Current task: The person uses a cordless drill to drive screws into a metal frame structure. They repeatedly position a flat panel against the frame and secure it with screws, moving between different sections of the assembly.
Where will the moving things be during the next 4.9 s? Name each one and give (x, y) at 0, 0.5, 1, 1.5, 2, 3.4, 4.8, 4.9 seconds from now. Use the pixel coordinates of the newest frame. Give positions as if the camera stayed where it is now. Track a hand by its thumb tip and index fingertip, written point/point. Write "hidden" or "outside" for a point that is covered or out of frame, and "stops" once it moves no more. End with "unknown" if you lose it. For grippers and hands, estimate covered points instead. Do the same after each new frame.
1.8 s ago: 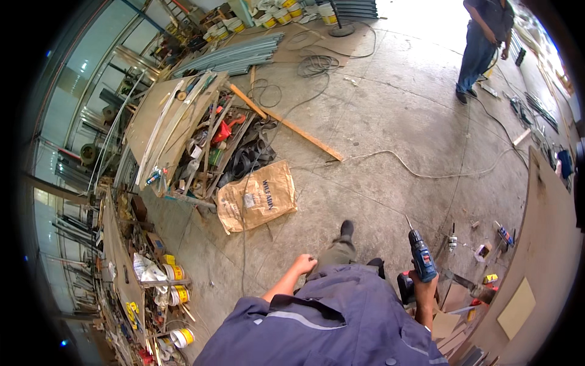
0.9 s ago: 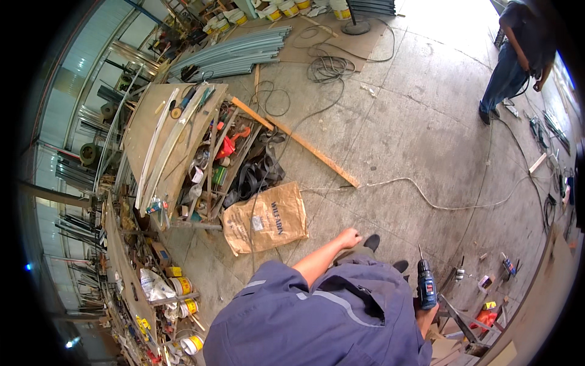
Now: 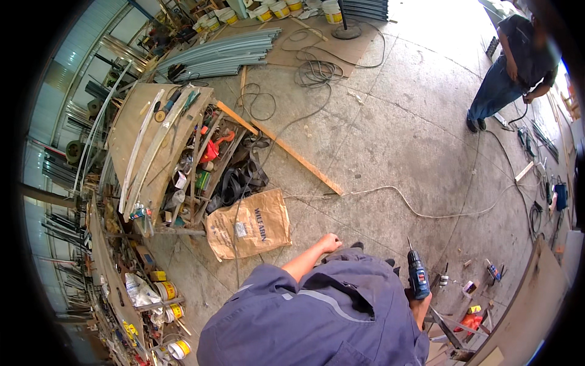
blue cordless drill: (418, 276) (412, 268) (413, 269) (409, 267) (410, 266) (394, 309) (369, 355) (369, 358)
left hand: (341, 245)/(337, 244) (332, 239)/(329, 238) (316, 177)/(302, 162) (286, 122)/(276, 112) (320, 272)/(318, 272) (356, 232)/(353, 228) (344, 284)/(342, 277) (346, 285)/(344, 279)
right hand: (408, 292)/(412, 283) (402, 285)/(407, 276) (400, 284)/(406, 276) (398, 282)/(404, 273) (400, 281)/(405, 273) (379, 317)/(397, 309) (354, 359)/(364, 361) (353, 361)/(362, 363)

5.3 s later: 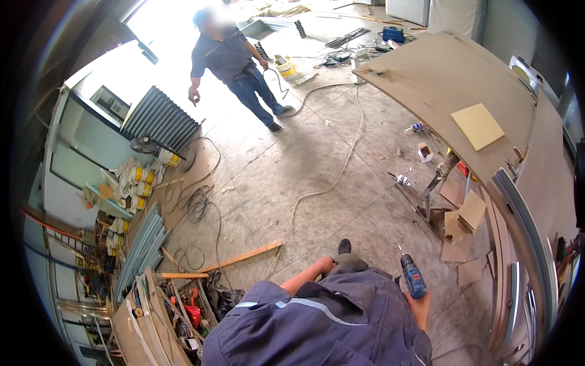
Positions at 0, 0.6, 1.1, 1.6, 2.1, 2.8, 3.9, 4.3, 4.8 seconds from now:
blue cordless drill: (413, 277) (409, 273) (402, 281) (409, 290) (437, 304) (443, 342) (405, 352) outside outside
left hand: (336, 265)/(334, 265) (341, 249)/(341, 246) (358, 230)/(356, 228) (369, 232)/(366, 230) (371, 249)/(372, 247) (479, 300)/(481, 297) (565, 236)/(563, 228) (568, 231)/(564, 220) (569, 228)/(566, 221)
right hand: (404, 293)/(417, 288) (401, 289)/(414, 281) (392, 287)/(407, 283) (400, 292)/(413, 289) (430, 310)/(440, 304) (434, 344)/(439, 345) (403, 348)/(399, 351) outside outside

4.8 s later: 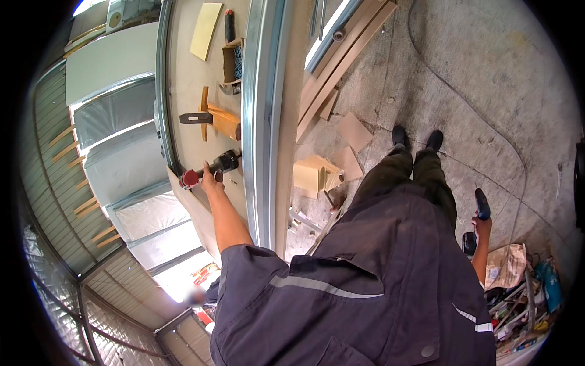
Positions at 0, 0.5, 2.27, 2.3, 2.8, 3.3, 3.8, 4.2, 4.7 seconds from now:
blue cordless drill: (481, 209) (466, 190) (520, 61) (520, 60) (515, 13) hidden hidden hidden hidden
right hand: (474, 219)/(476, 212) (457, 202)/(461, 195) (513, 68)/(516, 68) (513, 64)/(515, 64) (514, 19)/(515, 20) unknown

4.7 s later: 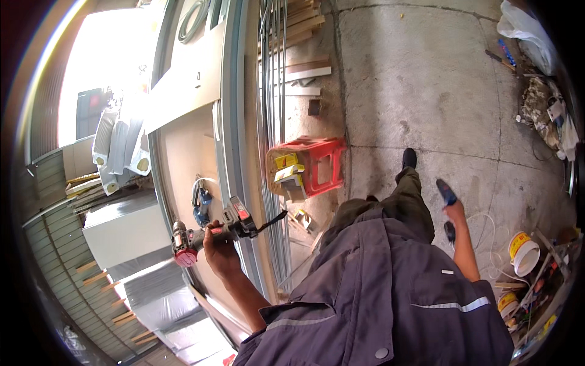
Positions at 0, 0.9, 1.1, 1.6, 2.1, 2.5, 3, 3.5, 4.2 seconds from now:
blue cordless drill: (447, 195) (454, 170) (440, 127) outside (177, 3) (189, 21) (189, 15) (196, 8) (182, 18)
red and black cordless drill: (206, 237) (165, 170) (174, 171) (177, 165) (173, 151) (174, 156) (174, 148) (172, 160) (169, 128)
light wood-grain flat panel: (186, 81) (186, 81) (186, 81) (186, 81) (186, 81) (186, 81) (186, 81) (186, 81) (240, 72)
left hand: (206, 234)/(209, 225) (176, 161)/(175, 163) (185, 161)/(182, 163) (186, 159)/(186, 161) (187, 148)/(192, 153) (187, 152)/(191, 157) (185, 141)/(188, 149) (181, 151)/(184, 160) (182, 141)/(192, 138)
right hand: (444, 210)/(447, 205) (452, 186)/(453, 181) (443, 150)/(444, 143) outside (181, 11)/(179, 9) (196, 24)/(192, 24) (196, 20)/(192, 18) (209, 13)/(211, 11) (193, 49)/(202, 46)

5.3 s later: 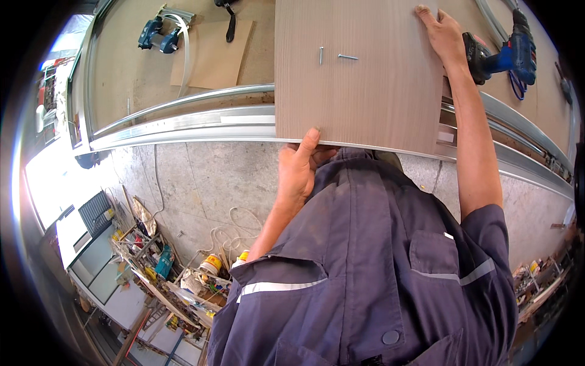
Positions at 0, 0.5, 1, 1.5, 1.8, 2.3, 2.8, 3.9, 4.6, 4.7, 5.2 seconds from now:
light wood-grain flat panel: (358, 46) (359, 45) (362, 42) (358, 43) (350, 45) (355, 46) (360, 39) (333, 35) (273, 43) stops
left hand: (314, 129)/(318, 126) (310, 130)/(316, 125) (310, 131)/(319, 132) (314, 130)/(322, 131) (319, 137)/(320, 125) (318, 136)/(315, 121) (312, 135)/(314, 122) (324, 133)/(331, 125) (290, 178)/(298, 167) (280, 187)/(284, 177) (255, 210)/(257, 206)
right hand: (417, 7)/(425, 22) (415, 12)/(425, 24) (412, 11)/(423, 23) (419, 10)/(424, 17) (423, 12)/(420, 18) (428, 40)/(433, 41) (467, 87)/(465, 74) (483, 88)/(481, 76) (407, 135)/(403, 117) (373, 145)/(368, 128) (246, 101)/(246, 86)

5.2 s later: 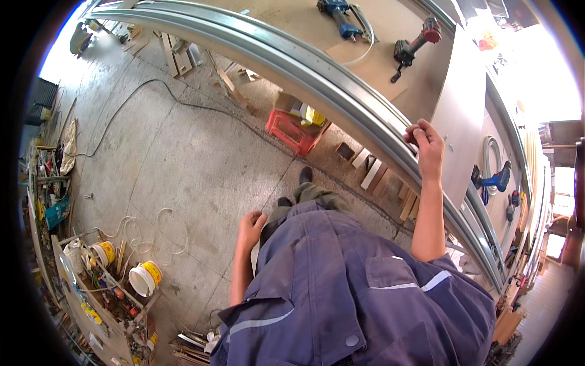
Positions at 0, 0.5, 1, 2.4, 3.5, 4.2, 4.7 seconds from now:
red and black cordless drill: (418, 42) (420, 43) (432, 46) (315, 273) (314, 158) (308, 139) (309, 125)
left hand: (265, 216)/(262, 215) (251, 197)/(246, 198) (250, 152)/(245, 151) (349, 119)/(375, 98) (351, 118)/(374, 101) (340, 101)/(366, 88) (342, 103)/(364, 93)
right hand: (418, 128)/(415, 120) (420, 46)/(427, 46) (432, 45)/(431, 45) (300, 271)/(312, 267) (311, 162)/(329, 164) (308, 149)/(336, 152) (315, 144)/(340, 135)

